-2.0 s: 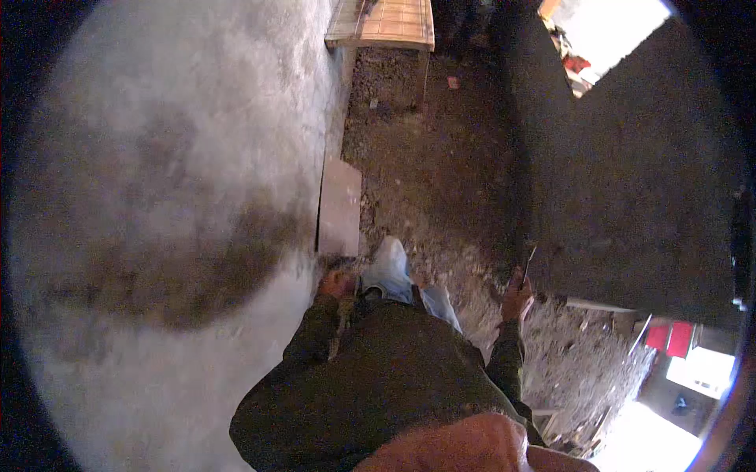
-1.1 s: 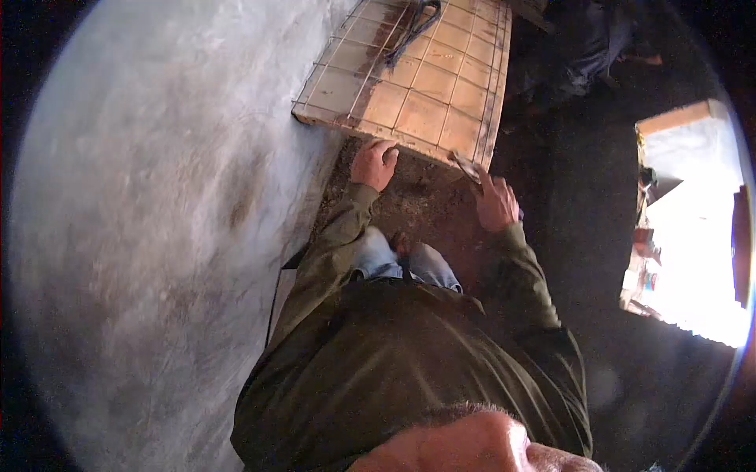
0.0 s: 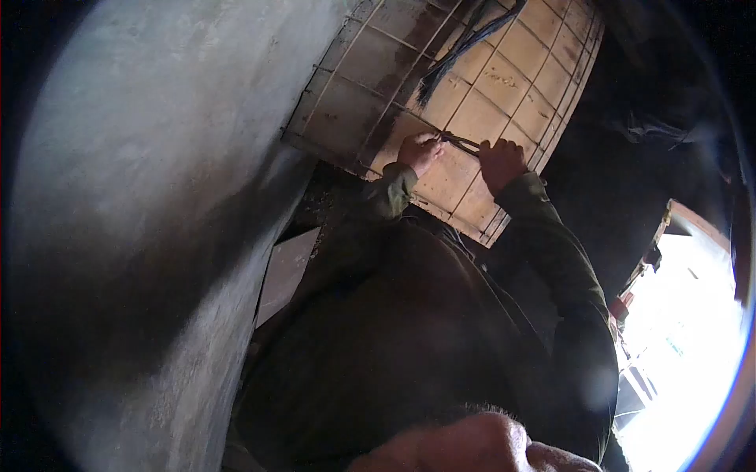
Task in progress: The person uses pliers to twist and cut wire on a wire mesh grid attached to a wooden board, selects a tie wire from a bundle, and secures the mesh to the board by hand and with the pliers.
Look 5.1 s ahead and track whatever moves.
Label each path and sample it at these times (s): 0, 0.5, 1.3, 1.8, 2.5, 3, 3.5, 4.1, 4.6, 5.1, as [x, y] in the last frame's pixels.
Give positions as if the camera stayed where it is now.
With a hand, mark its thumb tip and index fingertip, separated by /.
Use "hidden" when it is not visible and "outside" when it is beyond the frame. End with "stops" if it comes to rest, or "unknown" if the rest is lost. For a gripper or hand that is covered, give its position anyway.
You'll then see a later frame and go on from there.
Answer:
long-handled metal pincer pliers: [475, 147] [478, 148] [483, 157] [485, 157] [484, 158] [486, 156] [486, 157] [483, 159] [483, 166] [483, 158]
left hand: [440, 142]/[443, 142] [449, 155]/[455, 130] [484, 155]/[489, 135] [484, 154]/[490, 133] [483, 165]/[488, 146] [487, 151]/[492, 134] [485, 151]/[489, 141] [484, 154]/[488, 143] [482, 162]/[488, 151] [481, 167]/[492, 141]
right hand: [484, 155]/[489, 147] [471, 149]/[492, 161] [489, 165]/[499, 181] [494, 170]/[512, 168] [495, 167]/[512, 169] [494, 173]/[508, 160] [489, 176]/[509, 159] [489, 176]/[510, 158] [490, 175]/[500, 199] [492, 166]/[513, 172]

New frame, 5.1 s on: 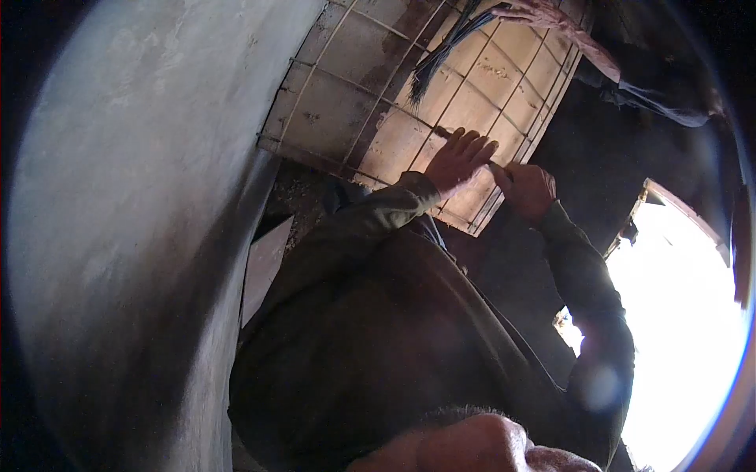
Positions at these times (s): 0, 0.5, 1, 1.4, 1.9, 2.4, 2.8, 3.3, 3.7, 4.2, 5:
long-handled metal pincer pliers: [482, 159] [479, 164] [473, 167] [478, 164] [474, 162] [475, 164] [470, 166] [474, 164] [477, 165] [491, 142] [485, 145]
left hand: [477, 167]/[493, 143] [476, 159]/[490, 141] [460, 184]/[458, 156] [458, 132]/[470, 138] [455, 140]/[439, 151] [441, 136]/[456, 139] [438, 136]/[459, 140] [445, 145]/[446, 145] [447, 143]/[447, 144] [441, 153]/[440, 150] [424, 165]/[426, 154]
right hand: [494, 171]/[512, 174] [495, 176]/[506, 180] [491, 182]/[486, 203] [492, 189]/[506, 167] [499, 170]/[501, 186] [490, 189]/[502, 168] [489, 193]/[483, 198] [494, 194]/[484, 194] [497, 197]/[484, 191] [492, 177]/[497, 156] [453, 133]/[455, 127]

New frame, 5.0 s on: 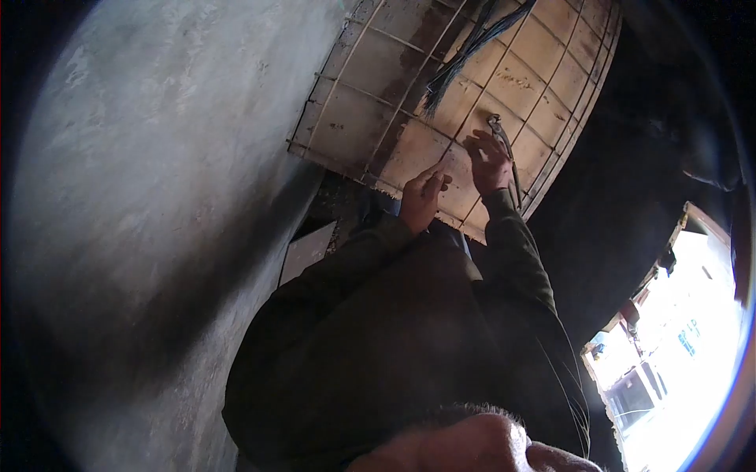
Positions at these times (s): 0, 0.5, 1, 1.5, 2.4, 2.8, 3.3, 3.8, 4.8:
folded bundle of dark tie wires: [472, 42] [472, 42] [472, 42] [472, 42] [472, 42] [472, 42] [481, 34] [484, 33] [497, 47]
short thin tie wire: hidden [444, 156] [446, 152] [442, 159] [412, 154] [409, 152] [380, 109] [386, 109] [399, 110]
left hand: [438, 175]/[443, 164] [444, 160]/[444, 143] [439, 153]/[441, 154] [426, 145]/[434, 140] [408, 159]/[421, 149] [401, 147]/[410, 144] [389, 112]/[391, 114] [385, 109]/[392, 107] [382, 107]/[383, 110]
right hand: [469, 144]/[471, 138] [455, 165]/[452, 163] [457, 169]/[458, 160] [459, 152]/[459, 152] [415, 158]/[415, 168] [413, 157]/[415, 155] [427, 103]/[425, 102] [435, 86]/[432, 78] [427, 103]/[431, 101]

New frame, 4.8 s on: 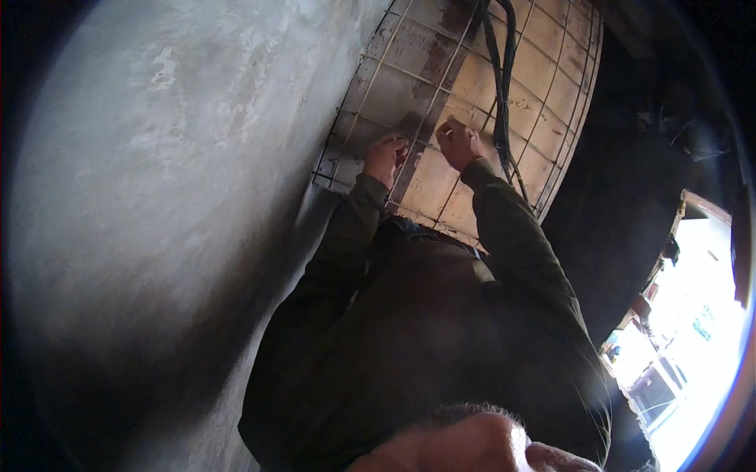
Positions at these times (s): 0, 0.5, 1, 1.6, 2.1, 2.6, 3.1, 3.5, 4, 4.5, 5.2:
left hand: [402, 138]/[402, 140] [402, 146]/[401, 139] [405, 147]/[397, 144] [410, 142]/[403, 134] [398, 155]/[401, 141] [398, 153]/[399, 146] [404, 148]/[406, 143] [408, 149]/[405, 134] [414, 142]/[414, 138] [416, 147]/[416, 139] [419, 140]/[414, 136]
right hand: [440, 132]/[443, 130] [427, 135]/[421, 132] [425, 135]/[423, 128] [425, 140]/[420, 129] [423, 133]/[423, 128] [423, 136]/[421, 131] [411, 148]/[409, 135] [412, 144]/[417, 136] [426, 146]/[430, 141] [418, 148]/[419, 156] [429, 155]/[434, 143]

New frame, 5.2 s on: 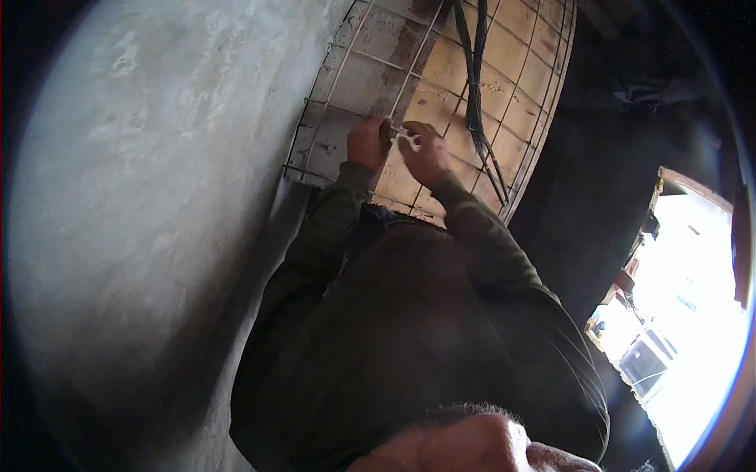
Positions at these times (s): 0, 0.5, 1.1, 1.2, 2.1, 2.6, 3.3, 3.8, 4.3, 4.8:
long-handled metal pincer pliers: [490, 165] [493, 161] [527, 163] [541, 163] [414, 128] [411, 130] [422, 125] [427, 117] [430, 130] [430, 126]
left hand: [391, 126]/[386, 122] [395, 134]/[383, 119] [393, 134]/[383, 119] [393, 137]/[386, 124] [401, 152]/[395, 130] [403, 154]/[395, 135] [430, 130]/[429, 113] [447, 118]/[432, 105] stops
right hand: [402, 140]/[406, 127] [485, 166]/[492, 143] [525, 180]/[532, 159] [536, 179]/[542, 163] [431, 138]/[422, 123] [424, 135]/[432, 130] [438, 131]/[442, 110] [435, 131]/[444, 107] [436, 131]/[450, 130] [451, 123]/[456, 111]

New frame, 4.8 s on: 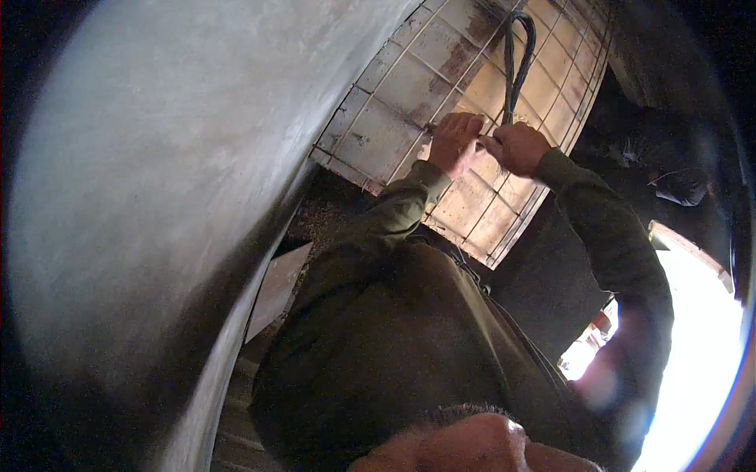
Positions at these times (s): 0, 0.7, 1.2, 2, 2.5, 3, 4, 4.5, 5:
long-handled metal pincer pliers: [477, 139] [479, 149] [479, 150] [480, 155] [476, 161] [480, 149] [455, 174] [473, 150] [465, 140]
left hand: [486, 140]/[482, 125] [484, 149]/[484, 134] [481, 157]/[479, 139] [486, 153]/[486, 137] [478, 169]/[481, 153] [472, 155]/[478, 146] [415, 133]/[408, 132] [420, 135]/[416, 132] [420, 136]/[416, 134]
right hand: [492, 142]/[498, 132] [495, 155]/[495, 145] [489, 159]/[493, 151] [492, 158]/[504, 154] [483, 162]/[495, 175] [487, 161]/[508, 148] [460, 193]/[452, 190] [506, 175]/[492, 145] [496, 150]/[485, 131]

